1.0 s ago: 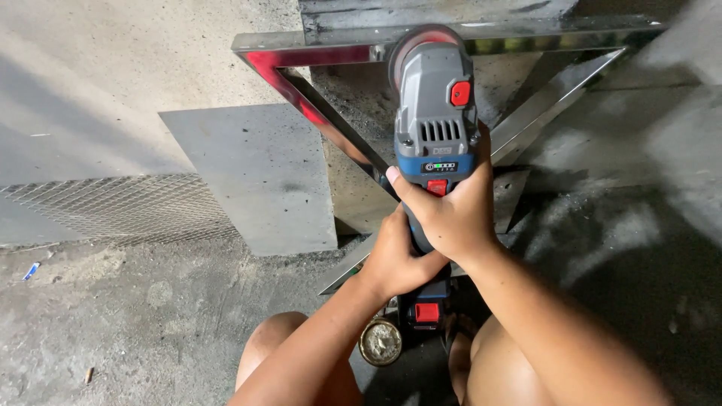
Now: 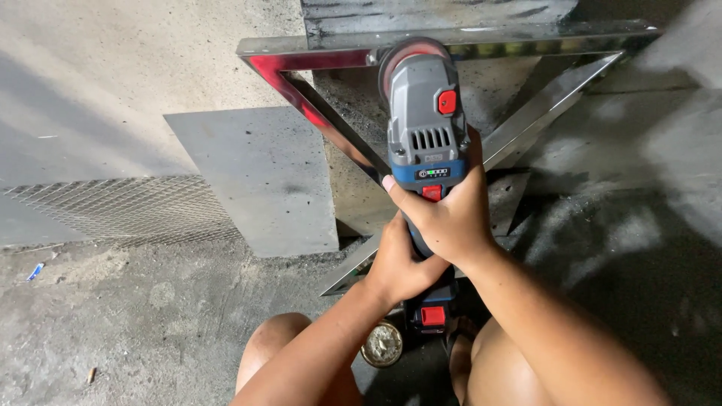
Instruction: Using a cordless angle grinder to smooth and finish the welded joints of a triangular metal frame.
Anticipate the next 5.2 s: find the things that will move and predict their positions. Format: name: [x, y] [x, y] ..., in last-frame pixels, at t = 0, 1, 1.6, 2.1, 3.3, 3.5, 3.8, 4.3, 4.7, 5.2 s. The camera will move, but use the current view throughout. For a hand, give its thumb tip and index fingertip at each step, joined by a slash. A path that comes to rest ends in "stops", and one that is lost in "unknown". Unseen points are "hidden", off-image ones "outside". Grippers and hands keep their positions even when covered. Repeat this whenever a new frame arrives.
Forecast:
grey and blue cordless angle grinder: [429, 177] [424, 177] [433, 178] [420, 177] [420, 175] [411, 173] [415, 176] [427, 183] [424, 178] [409, 174]
left hand: [454, 248]/[434, 226] [455, 247]/[435, 225] [459, 251]/[439, 230] [453, 244]/[435, 224] [450, 242]/[434, 225] [448, 237]/[431, 219] [446, 240]/[430, 222] [450, 248]/[434, 230] [453, 244]/[437, 225] [441, 238]/[428, 220]
right hand: [387, 184]/[435, 125] [385, 187]/[427, 129] [397, 188]/[434, 136] [382, 191]/[415, 133] [383, 186]/[419, 129] [376, 184]/[413, 122] [377, 185]/[417, 125] [391, 193]/[428, 141] [388, 188]/[427, 128] [376, 185]/[413, 124]

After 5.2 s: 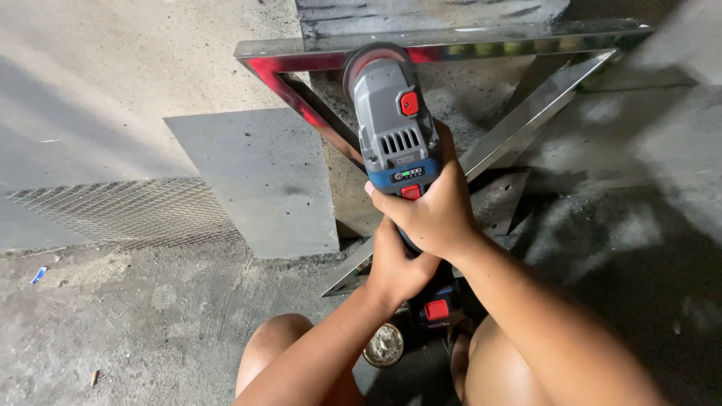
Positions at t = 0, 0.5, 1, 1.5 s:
grey and blue cordless angle grinder: [405, 177] [412, 181] [387, 179] [412, 176]
right hand: [372, 188]/[408, 128] [379, 190]/[416, 136] [353, 193]/[387, 133] [377, 183]/[420, 130]

